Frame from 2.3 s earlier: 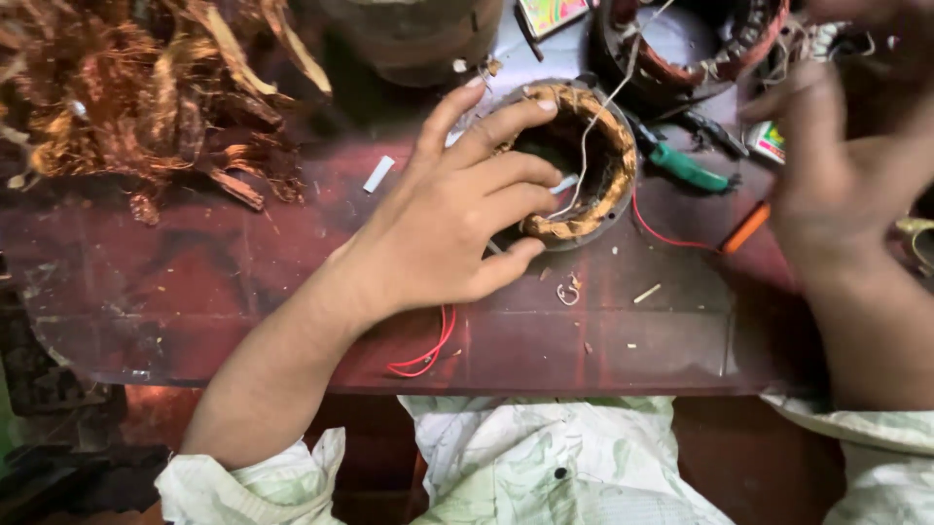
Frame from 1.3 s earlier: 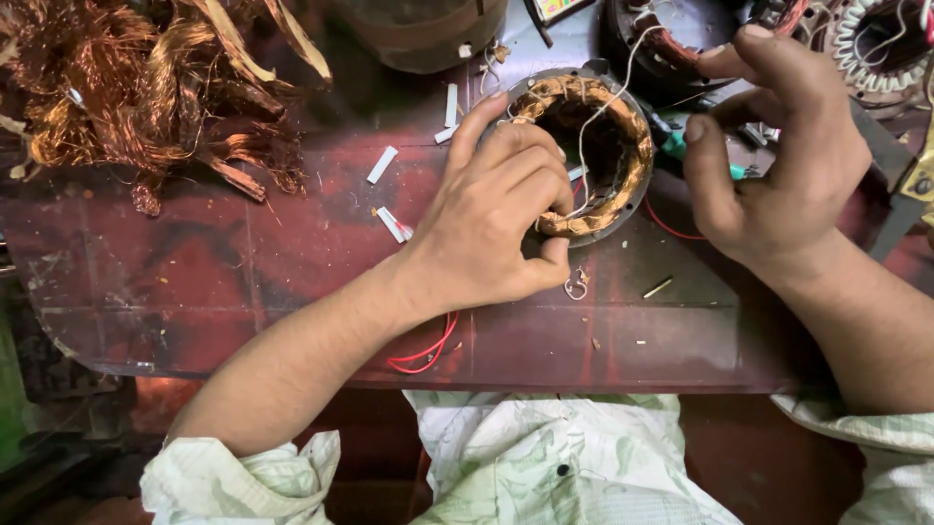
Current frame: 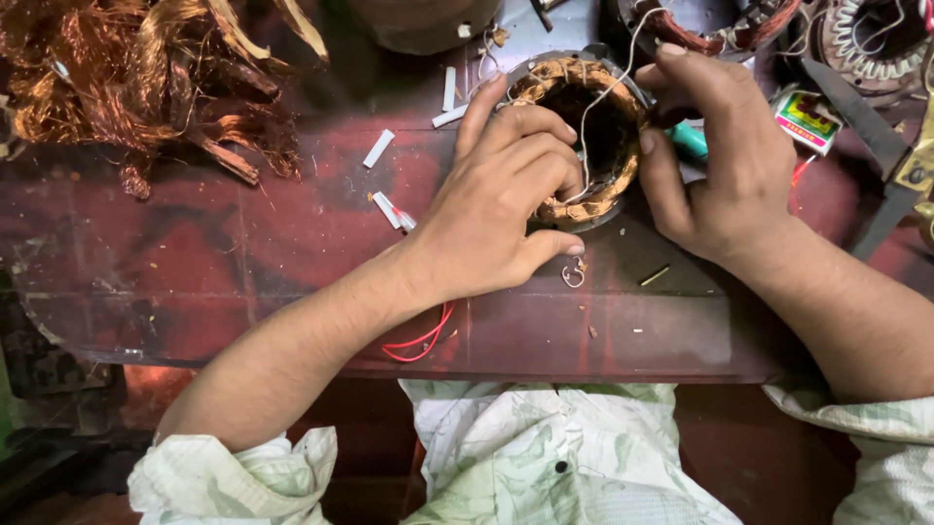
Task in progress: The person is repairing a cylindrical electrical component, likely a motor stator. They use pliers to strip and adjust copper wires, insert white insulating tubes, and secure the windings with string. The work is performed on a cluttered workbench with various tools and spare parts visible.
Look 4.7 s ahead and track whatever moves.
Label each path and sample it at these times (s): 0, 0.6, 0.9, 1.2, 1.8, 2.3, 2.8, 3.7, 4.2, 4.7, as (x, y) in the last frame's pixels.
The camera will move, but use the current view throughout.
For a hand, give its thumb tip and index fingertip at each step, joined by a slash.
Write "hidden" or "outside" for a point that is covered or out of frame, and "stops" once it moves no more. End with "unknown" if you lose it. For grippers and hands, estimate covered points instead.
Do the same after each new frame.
motor stator with golden copper windings: (569, 141) (569, 150) (554, 148) (560, 147) (569, 147) (553, 156) (566, 158) (549, 175) (560, 154) (556, 156)
long white binding string: (616, 82) (610, 84) (603, 80) (611, 79) (616, 88) (699, 130) (682, 123) (767, 311) (683, 132) (612, 187)
left hand: (573, 253)/(563, 199) (559, 234)/(537, 194) (576, 191)/(561, 178) (591, 229)/(597, 199) (570, 210)/(566, 200) (534, 240)/(571, 161) (534, 271)/(581, 219) (569, 314)/(594, 175) (514, 236)/(537, 158) (525, 246)/(483, 203)
right hand: (657, 124)/(677, 61) (685, 130)/(699, 90) (747, 90)/(761, 42) (741, 113)/(746, 63) (567, 226)/(584, 194) (783, 77)/(775, 67) (677, 163)/(677, 138) (682, 312)/(673, 297) (791, 104)/(793, 70) (644, 156)/(631, 147)

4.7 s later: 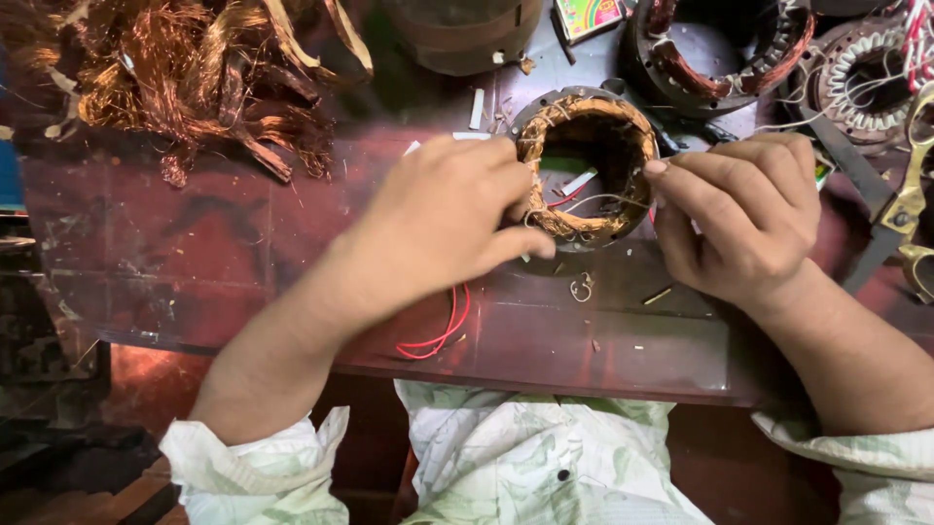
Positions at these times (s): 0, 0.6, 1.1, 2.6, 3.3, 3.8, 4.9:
motor stator with golden copper windings: (587, 168) (586, 163) (609, 179) (596, 166) (599, 168) (589, 171) (589, 171)
green-handled cutting pliers: (689, 134) (689, 134) (689, 134) (689, 134) (689, 134) (689, 134) (825, 50)
long white binding string: (635, 201) (556, 276) (714, 169) (661, 115) (668, 105) (472, 112) (376, 113)
left hand: (547, 252)/(511, 208) (531, 399)/(557, 338) (549, 217)/(565, 139) (519, 203)/(500, 162) (529, 181)/(526, 154) (490, 211)/(495, 140) (509, 231)/(483, 177)
right hand: (666, 175)/(656, 165) (564, 256)/(558, 216) (758, 143)/(739, 130) (568, 257)/(603, 205) (590, 262)/(608, 200) (786, 138)/(813, 101) (800, 126)/(799, 122)

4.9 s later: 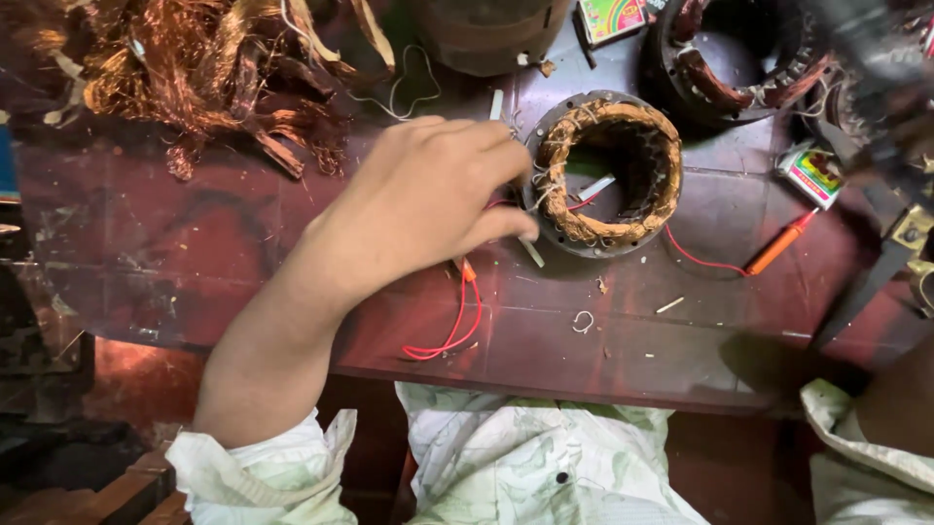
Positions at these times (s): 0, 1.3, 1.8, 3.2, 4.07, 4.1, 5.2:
motor stator with golden copper windings: (604, 174) (627, 176) (616, 172) (626, 173) (618, 179) stops
green-handled cutting pliers: (868, 66) (893, 93) (697, 158) (653, 163) (792, 105) (791, 102) (768, 190)
long white binding string: (406, 105) (425, 103) (423, 101) (435, 99) (425, 71) (426, 71) (417, 98)
left hand: (532, 231)/(509, 175) (560, 161)/(555, 145) (546, 161)/(552, 145) (558, 155)/(554, 143) (492, 174)/(481, 158) (487, 172)/(478, 157) (547, 176)/(538, 157)
right hand: (816, 141)/(814, 138) (753, 132)/(737, 131) (745, 171)/(723, 134) (728, 144)/(730, 142) (802, 155)/(796, 129) (804, 154)/(797, 129) (800, 215)/(788, 200)

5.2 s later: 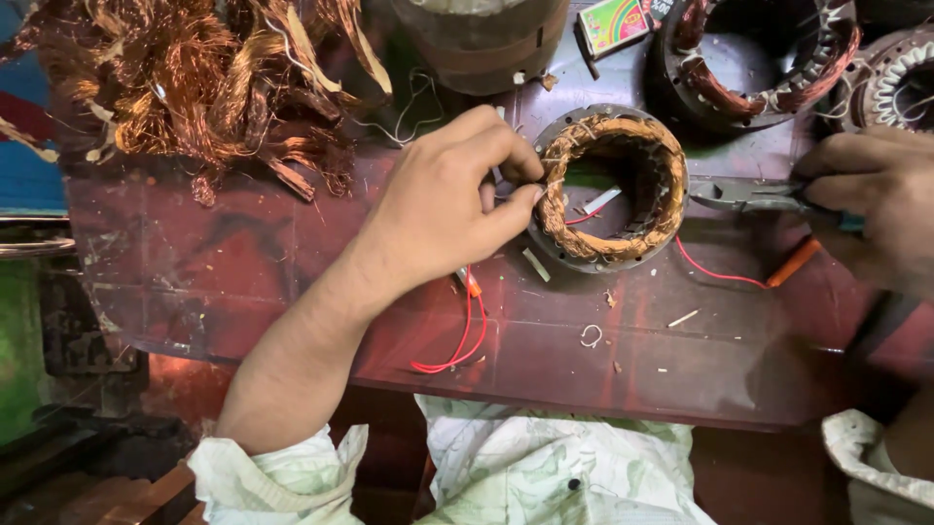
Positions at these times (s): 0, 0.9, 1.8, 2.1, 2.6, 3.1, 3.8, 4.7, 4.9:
motor stator with golden copper windings: (607, 188) (613, 187) (606, 187) (605, 171) (600, 170) (608, 180) (607, 179) (594, 175) (588, 173)
green-handled cutting pliers: (773, 197) (756, 190) (793, 230) stops
left hand: (534, 194)/(525, 175) (557, 188)/(537, 178) (536, 181)/(520, 171) (555, 242)/(567, 205) (594, 327)/(592, 309) (556, 231)/(557, 164) (545, 208)/(570, 148) (583, 279)/(561, 208) (611, 269)/(601, 195)
right hand: (819, 219)/(803, 204) (728, 225)/(772, 192) (613, 281)/(608, 217) (666, 237)/(635, 183) (606, 245)/(606, 224) (647, 185)/(653, 161) (645, 186)/(646, 154) (800, 128)/(797, 101) (825, 123)/(827, 106)

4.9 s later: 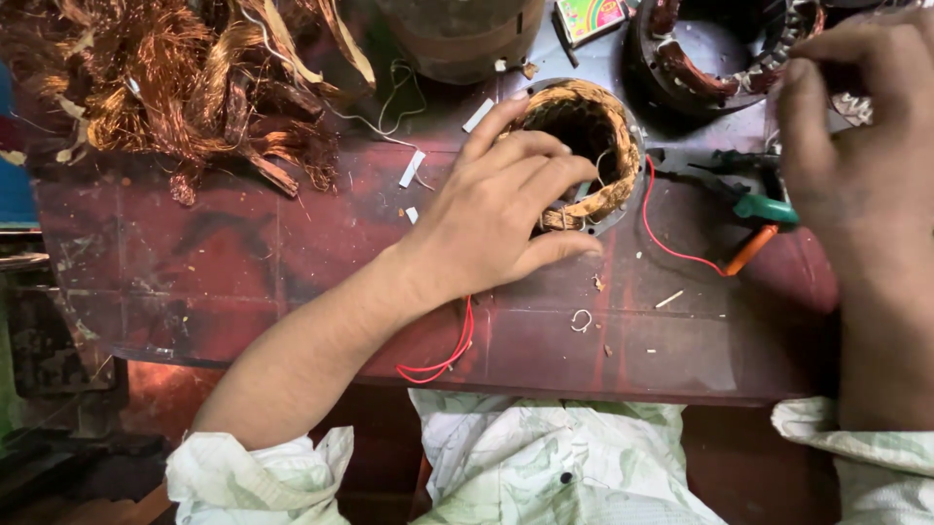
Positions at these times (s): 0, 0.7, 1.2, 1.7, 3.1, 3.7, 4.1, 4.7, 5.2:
green-handled cutting pliers: (730, 181) (730, 181) (773, 155) (672, 175) (706, 126) (730, 105) (739, 98) (745, 88) (716, 103)
left hand: (596, 254)/(583, 180) (578, 188)/(572, 165) (537, 152)/(512, 114) (545, 167)/(524, 127) (518, 173)/(501, 120) (562, 235)/(576, 109) (558, 248)/(577, 210) (560, 205)/(547, 179) (555, 247)/(553, 225)
right hand: (800, 100)/(800, 83) (753, 216)/(790, 171) (802, 201)/(819, 164) (711, 185)/(719, 163) (743, 158)/(732, 133) (784, 157)/(765, 128) (799, 156)/(773, 127) (802, 150)/(782, 123) (689, 160)/(729, 134)

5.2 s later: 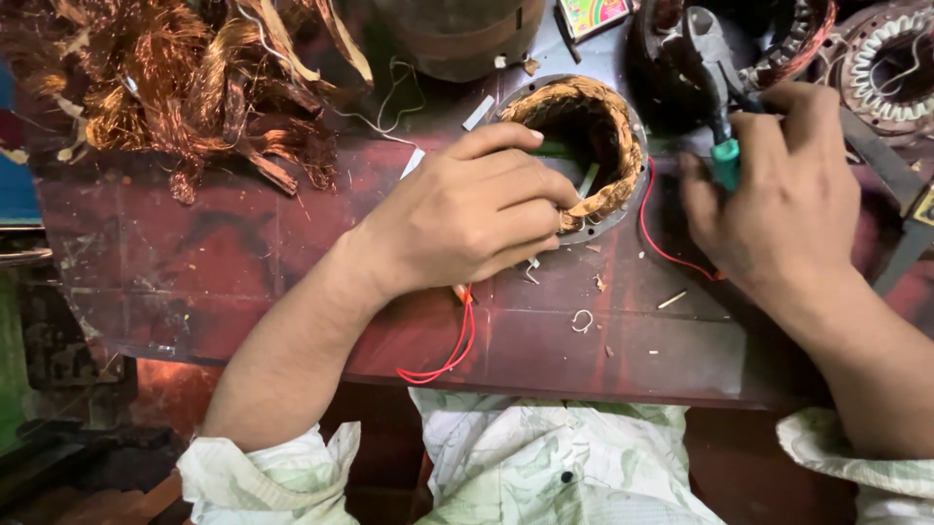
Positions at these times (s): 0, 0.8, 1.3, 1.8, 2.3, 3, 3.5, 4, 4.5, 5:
motor stator with golden copper windings: (569, 159) (567, 169) (563, 168) (564, 174) stops
green-handled cutting pliers: (725, 99) (675, 149) stops
left hand: (557, 245)/(555, 224) (591, 269)/(574, 210) (566, 285)/(592, 113) (566, 280)/(602, 128) (564, 277)/(599, 132) (563, 281)/(604, 138) (551, 278)/(602, 135) (546, 275)/(582, 182) (541, 253)/(577, 175) (544, 257)/(547, 228)
right hand: (696, 157)/(738, 130) (659, 192)/(699, 147) (602, 232)/(614, 220) (612, 230)/(635, 210) (618, 261)/(627, 256) (650, 304)/(644, 263) (620, 212)/(628, 160) (597, 243)/(602, 228) (691, 274)/(714, 200) (655, 218)/(662, 179)

